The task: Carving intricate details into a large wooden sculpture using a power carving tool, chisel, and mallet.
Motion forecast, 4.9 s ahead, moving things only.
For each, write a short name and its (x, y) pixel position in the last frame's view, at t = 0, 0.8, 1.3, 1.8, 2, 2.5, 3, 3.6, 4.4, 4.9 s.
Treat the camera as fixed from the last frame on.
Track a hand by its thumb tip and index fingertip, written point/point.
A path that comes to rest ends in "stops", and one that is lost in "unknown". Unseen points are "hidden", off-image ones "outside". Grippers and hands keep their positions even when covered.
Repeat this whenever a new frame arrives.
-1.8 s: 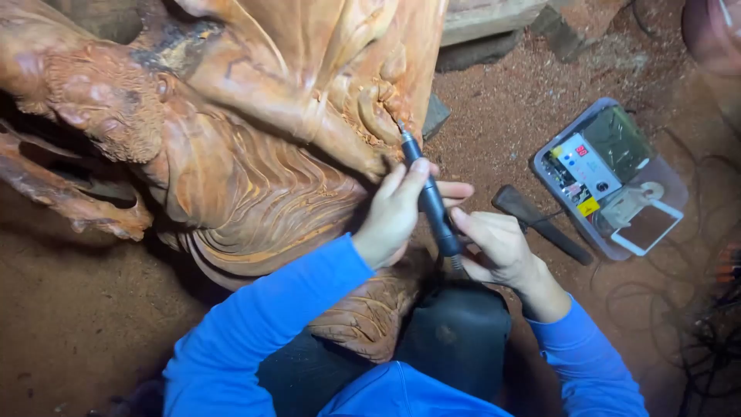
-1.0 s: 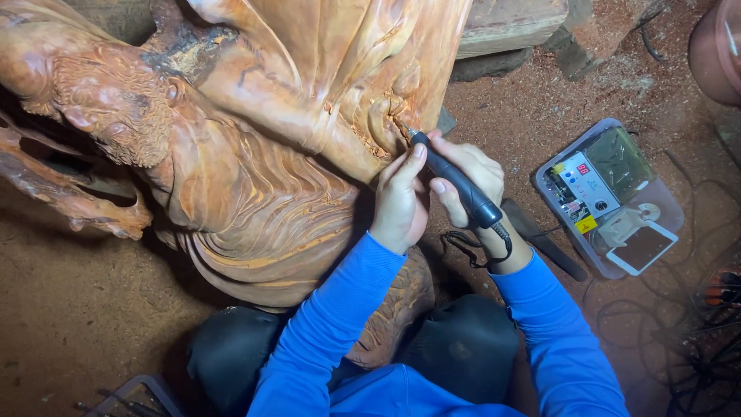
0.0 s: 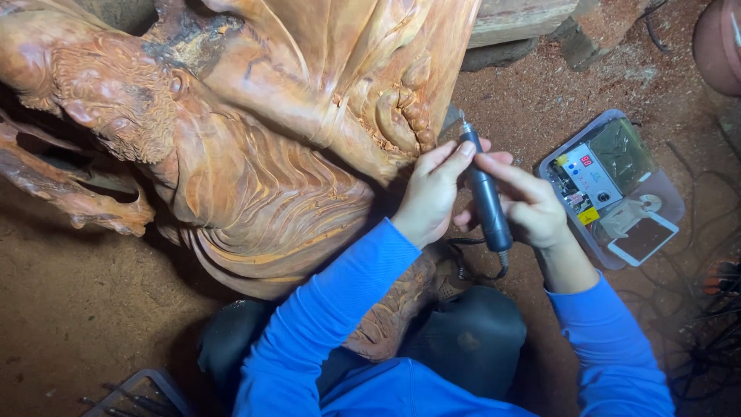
dark pen-shaped power carving tool: (484, 189) (437, 166) (435, 167) (431, 166) (430, 166) (429, 165) (433, 165) (395, 228) (390, 192) (392, 183)
left hand: (474, 142)/(488, 139) (425, 143)/(433, 150) (421, 142)/(430, 148) (418, 144)/(428, 149) (417, 144)/(427, 148) (419, 143)/(428, 144) (424, 138)/(435, 142) (400, 177)/(416, 189) (389, 175)/(373, 184) (374, 162)/(365, 173)
right hand: (494, 207)/(478, 159) (441, 182)/(442, 137) (436, 185)/(438, 141) (434, 187)/(435, 145) (432, 189)/(433, 146) (430, 181)/(427, 137) (433, 183)/(435, 137) (413, 273)/(392, 233) (369, 235)/(354, 214) (367, 221)/(360, 209)

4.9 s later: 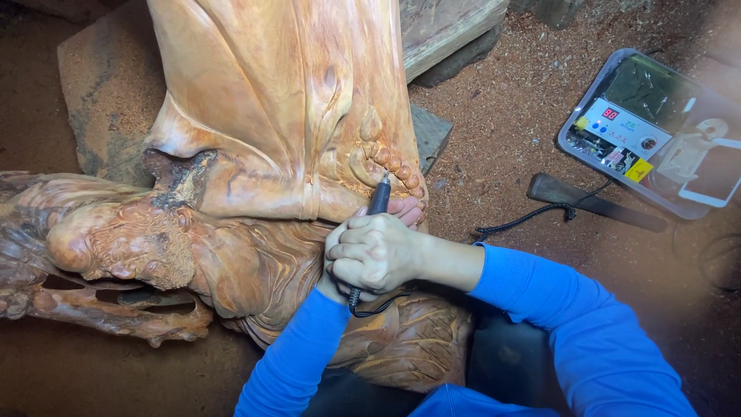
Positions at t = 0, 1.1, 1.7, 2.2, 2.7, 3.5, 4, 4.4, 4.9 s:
dark pen-shaped power carving tool: (368, 235) (368, 232) (363, 231) (365, 222) stops
left hand: (347, 223)/(353, 229) (307, 250)/(364, 201) (304, 247)/(365, 205) (308, 234)/(367, 196) (309, 233)/(366, 196) (310, 235)/(366, 197) (308, 234)/(365, 196) (310, 234)/(361, 198) (308, 230)/(362, 192)
right hand: (343, 288)/(346, 271) (330, 272)/(343, 270) (326, 273)/(340, 272) (332, 264)/(344, 258) (330, 260)/(344, 256) (330, 262)/(342, 258) stops

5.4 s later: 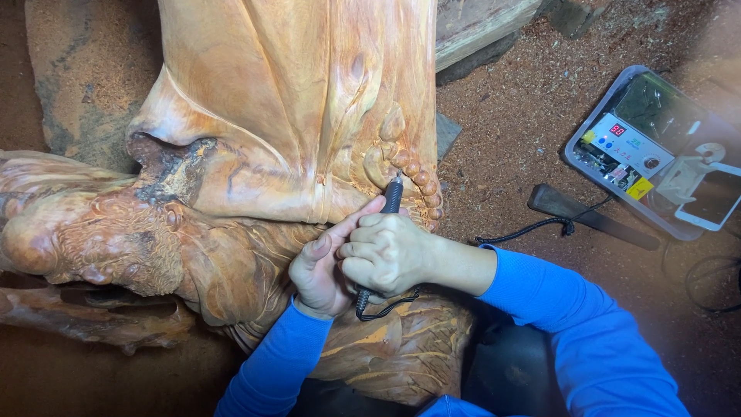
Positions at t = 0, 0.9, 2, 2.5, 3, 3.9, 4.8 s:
left hand: (323, 244)/(381, 203) (321, 244)/(384, 205) (320, 229)/(386, 198) (324, 226)/(386, 197) (318, 226)/(383, 198) (319, 224)/(390, 197) (329, 231)/(391, 205)

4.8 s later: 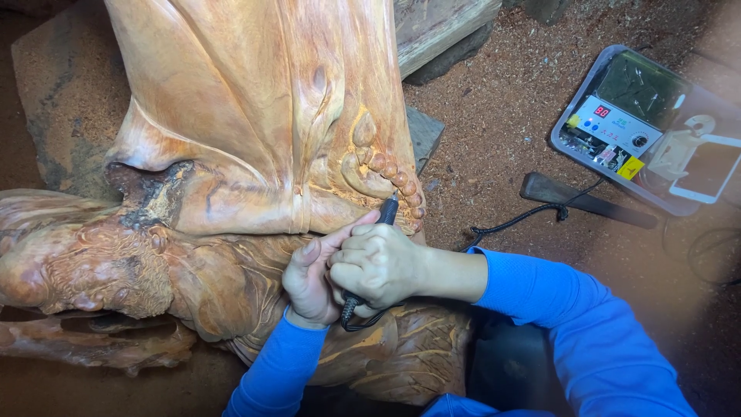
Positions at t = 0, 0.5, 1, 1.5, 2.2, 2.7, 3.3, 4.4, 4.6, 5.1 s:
dark pen-shaped power carving tool: (370, 246) (372, 244) (372, 242) (372, 243) (373, 244) (374, 249) (374, 247) (380, 251) (378, 256) (465, 313)
left hand: (306, 242)/(370, 210) (310, 242)/(369, 208) (309, 240)/(369, 207) (307, 241)/(369, 206) (306, 244)/(371, 210) (306, 251)/(370, 213) (313, 249)/(373, 213) (317, 250)/(377, 215) (318, 262)/(374, 223) (431, 276)/(464, 272)
right hand: (334, 294)/(346, 279) (336, 284)/(349, 276) (336, 285)/(348, 275) (337, 289)/(347, 276) (337, 289)/(349, 277) (337, 295)/(350, 284) (339, 289)/(351, 279) (342, 298)/(352, 285) (339, 300)/(354, 291) (425, 381)/(436, 384)

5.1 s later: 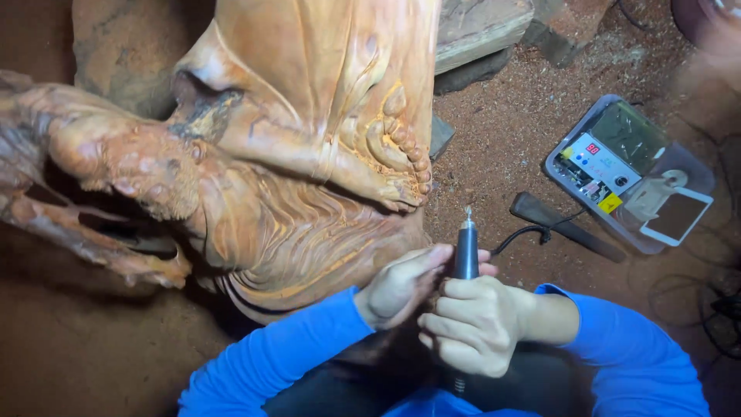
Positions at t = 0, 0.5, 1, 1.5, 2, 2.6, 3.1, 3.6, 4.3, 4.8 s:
dark pen-shaped power carving tool: (465, 284) (473, 278) (542, 280) (544, 270) (536, 262) (540, 259) (488, 239) (431, 254) (498, 242) (505, 246)
left hand: (437, 253)/(467, 256) (464, 238)/(490, 245) (542, 244)/(562, 250) (517, 229)/(538, 231) (510, 224)/(530, 228) (520, 217)/(539, 223) (483, 198)/(506, 207) (443, 204)/(460, 226) (500, 201)/(509, 228) (511, 208)/(515, 230)
right hand: (422, 330)/(432, 335) (503, 330)/(502, 330) outside (541, 317)/(553, 265) (531, 295)/(540, 247) (524, 289)/(529, 240) (469, 260)/(472, 242) (393, 261)/(407, 266) (490, 235)/(488, 237) (504, 244)/(502, 238)

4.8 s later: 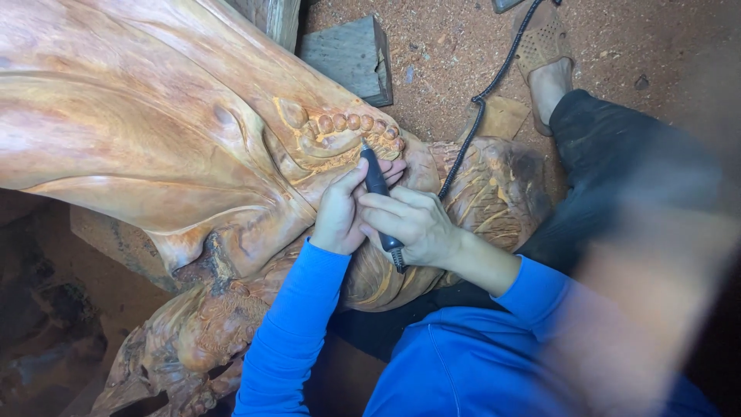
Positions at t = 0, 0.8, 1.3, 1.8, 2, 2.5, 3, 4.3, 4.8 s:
left hand: (363, 159)/(388, 162) (362, 154)/(388, 160) (367, 152)/(391, 158) (365, 153)/(391, 160) (365, 153)/(391, 160) (371, 155)/(394, 164) (371, 153)/(392, 168) stops
right hand: (366, 221)/(362, 215) (369, 208)/(370, 209) (369, 206)/(372, 207) (368, 209)/(373, 210) (365, 211)/(370, 210) stops

